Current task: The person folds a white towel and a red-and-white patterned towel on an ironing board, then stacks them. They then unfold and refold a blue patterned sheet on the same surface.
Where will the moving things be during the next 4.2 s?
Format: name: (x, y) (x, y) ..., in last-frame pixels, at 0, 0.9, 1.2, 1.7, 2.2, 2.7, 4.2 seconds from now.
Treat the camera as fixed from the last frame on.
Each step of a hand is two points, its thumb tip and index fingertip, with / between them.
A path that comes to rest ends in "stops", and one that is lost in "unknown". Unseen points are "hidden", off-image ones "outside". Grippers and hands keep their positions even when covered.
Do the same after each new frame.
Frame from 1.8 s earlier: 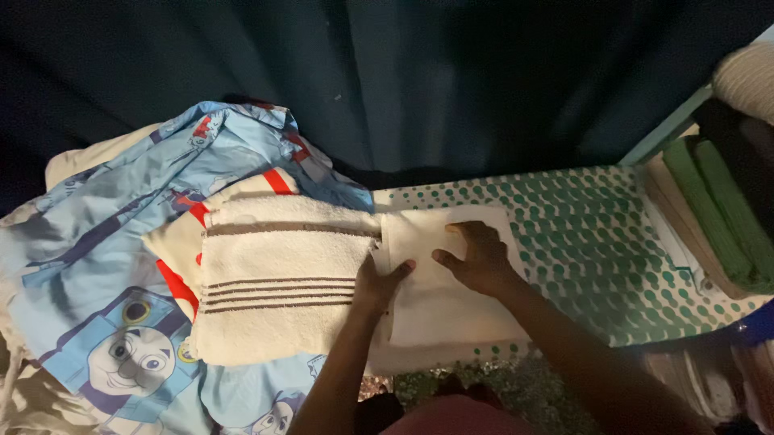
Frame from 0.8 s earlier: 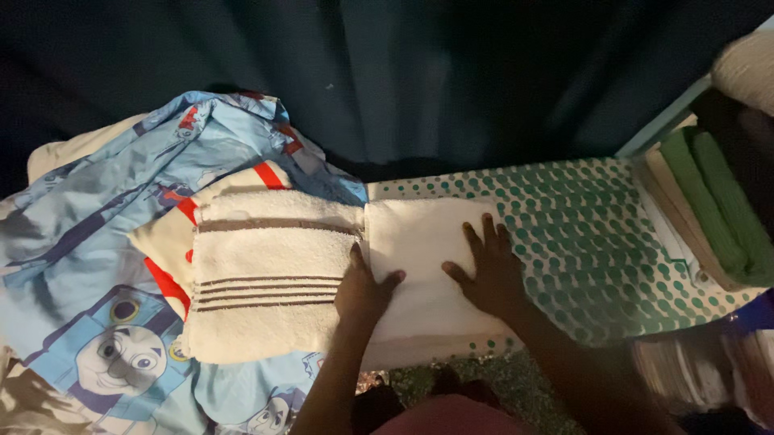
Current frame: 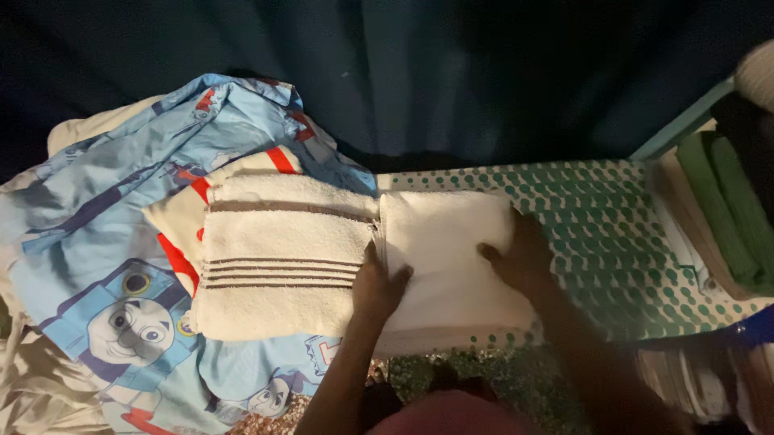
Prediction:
white towel with brown stripes: (360, 260) (356, 258) (360, 258) (364, 258) (368, 263) (372, 262) (427, 270)
left hand: (408, 273)/(368, 246) (398, 277)/(366, 243) (308, 251)/(247, 233) (249, 267)/(246, 268) (248, 264)/(246, 261) (240, 253)/(232, 257) (483, 273)/(470, 240)
right hand: (472, 239)/(506, 204) (444, 260)/(480, 224) (444, 259)/(477, 222) (443, 257)/(477, 222) (381, 270)/(378, 246) (405, 273)/(394, 237) (521, 257)/(518, 240)

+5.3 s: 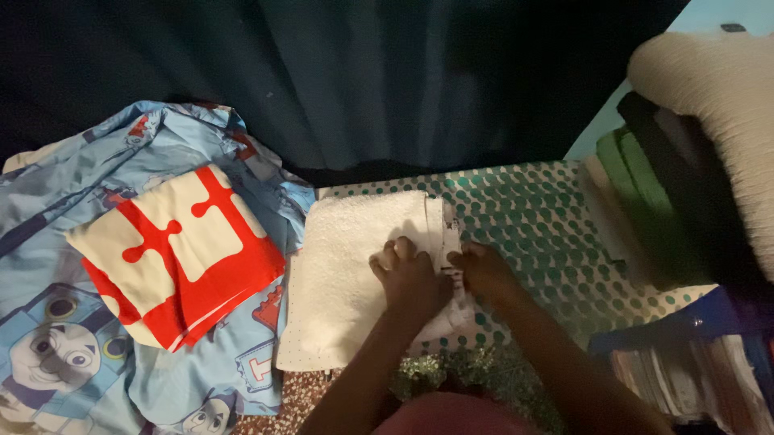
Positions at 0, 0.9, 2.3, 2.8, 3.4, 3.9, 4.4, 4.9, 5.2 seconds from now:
white towel with brown stripes: (373, 278) (368, 278) (377, 270) (382, 267) (461, 232) (773, 120) outside outside outside
left hand: (446, 281)/(423, 271) (423, 250)/(397, 224) (346, 261)/(314, 242) (318, 267)/(338, 269) (447, 226)/(456, 225) outside/(710, 76) outside outside outside
right hand: (451, 254)/(455, 261) (430, 236)/(451, 223) (385, 254)/(415, 222) (398, 253)/(428, 224) (486, 244)/(477, 231) (716, 178)/(663, 147) outside outside outside

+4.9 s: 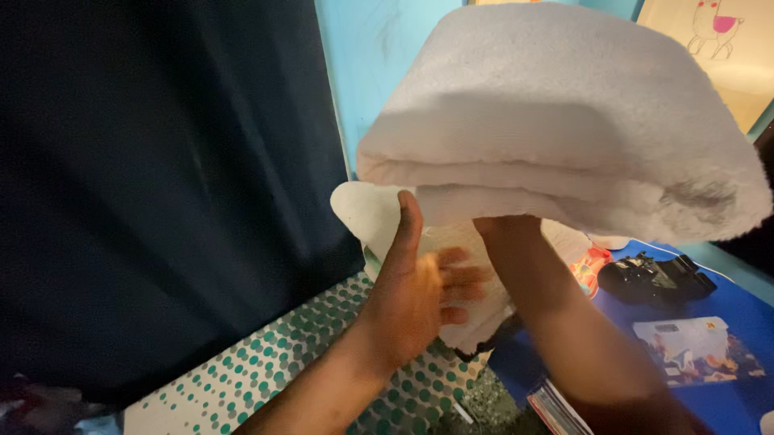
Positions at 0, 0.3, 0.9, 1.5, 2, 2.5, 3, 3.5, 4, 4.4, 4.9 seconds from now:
white towel with brown stripes: (562, 127) (513, 142) (461, 185) (457, 202) (444, 215) stops
left hand: (398, 203)/(467, 246) (346, 145)/(398, 145) (347, 154)/(380, 142) (365, 171)/(379, 169) (404, 164)/(344, 134) (439, 158)/(418, 137) (434, 168)/(411, 148) (444, 158)/(421, 143) (440, 159)/(417, 145) (436, 160)/(413, 149) (436, 167)/(412, 151)
right hand: (507, 138)/(504, 115) (477, 170)/(486, 137) (648, 115)/(553, 111) (582, 152)/(559, 152) (537, 124)/(559, 100) (442, 148)/(453, 126) (439, 157)/(449, 134) (448, 151)/(453, 134) (443, 150)/(451, 136) (438, 150)/(446, 136) (439, 156)/(448, 136)

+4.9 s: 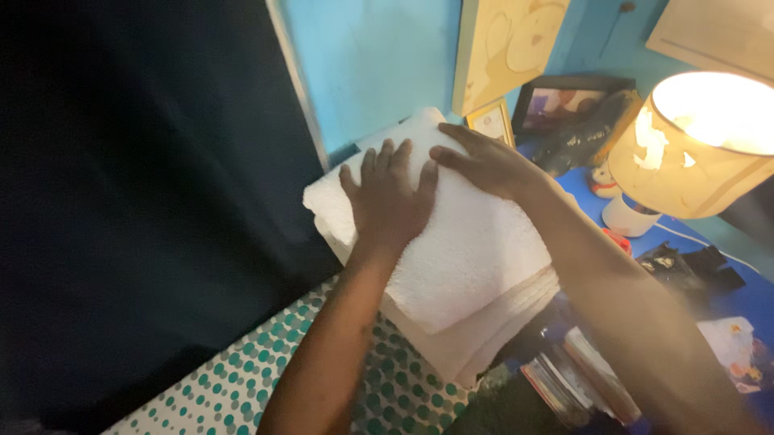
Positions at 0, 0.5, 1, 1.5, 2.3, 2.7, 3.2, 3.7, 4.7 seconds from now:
left hand: (431, 167)/(403, 144) (421, 165)/(404, 165) (435, 198)/(403, 168) (404, 307)/(333, 179) outside/(34, 359) outside outside outside outside
right hand: (435, 154)/(445, 124) (441, 158)/(454, 129) (456, 158)/(485, 113) (388, 220)/(425, 114) (193, 408)/(246, 251) outside/(96, 362) outside outside outside

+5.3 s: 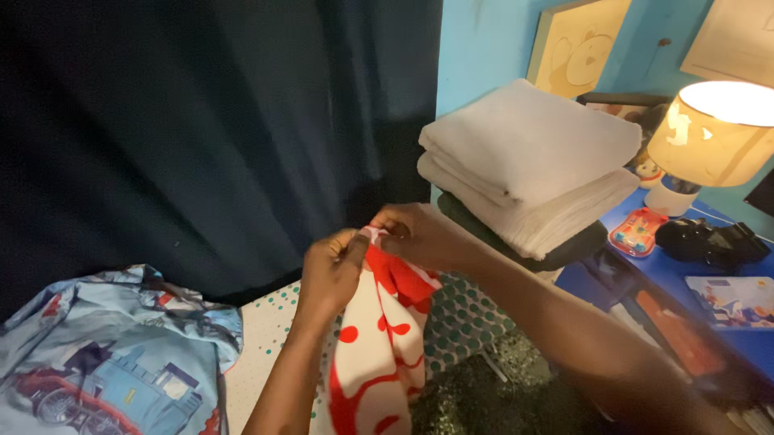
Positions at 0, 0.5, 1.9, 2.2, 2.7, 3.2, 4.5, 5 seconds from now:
red-and-white patterned towel: (381, 332) (381, 338) (381, 405) (367, 397) (388, 401) (382, 386) outside outside
left hand: (365, 231)/(365, 252) (297, 257)/(314, 261) outside outside (76, 374)/(64, 390) (32, 365)/(27, 372) (222, 305)/(298, 255) (280, 318)/(317, 263)
right hand: (372, 241)/(375, 235) (415, 237)/(411, 237) (621, 137)/(606, 136) (626, 131)/(615, 128) (630, 169)/(613, 167) (604, 212)/(598, 200) (409, 360)/(393, 358) (377, 383)/(358, 379)

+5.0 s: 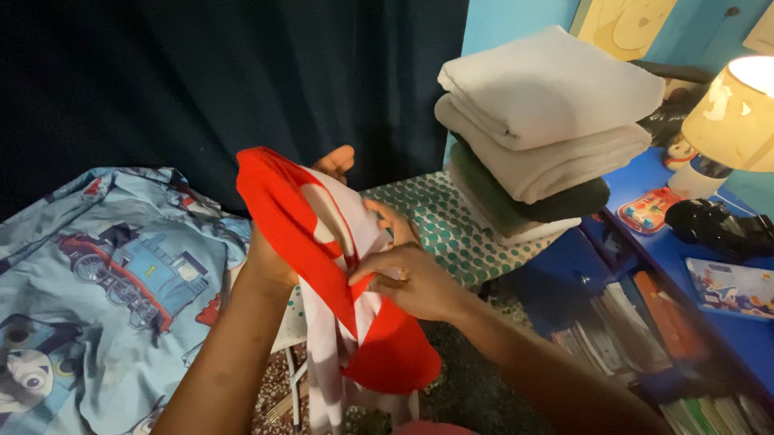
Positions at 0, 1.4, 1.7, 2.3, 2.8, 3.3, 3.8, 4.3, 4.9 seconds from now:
red-and-white patterned towel: (339, 284) (390, 297) (362, 290) (315, 264) (317, 248) (369, 263) (365, 280) (346, 269) (345, 276)
left hand: (293, 192)/(332, 162) (370, 212)/(370, 215) (327, 180)/(333, 179) (221, 148)/(233, 146) (165, 121)/(188, 120) (224, 142)/(226, 145) (240, 121)/(269, 130) (265, 143)/(295, 155) (271, 183)/(297, 194)
right hand: (371, 288)/(355, 279) (381, 195)/(369, 187) (374, 196)/(375, 178) (394, 189)/(391, 181) (422, 165)/(440, 181) (586, 82)/(571, 78) (398, 202)/(383, 190) (365, 208)/(355, 203) (360, 202)/(355, 194)

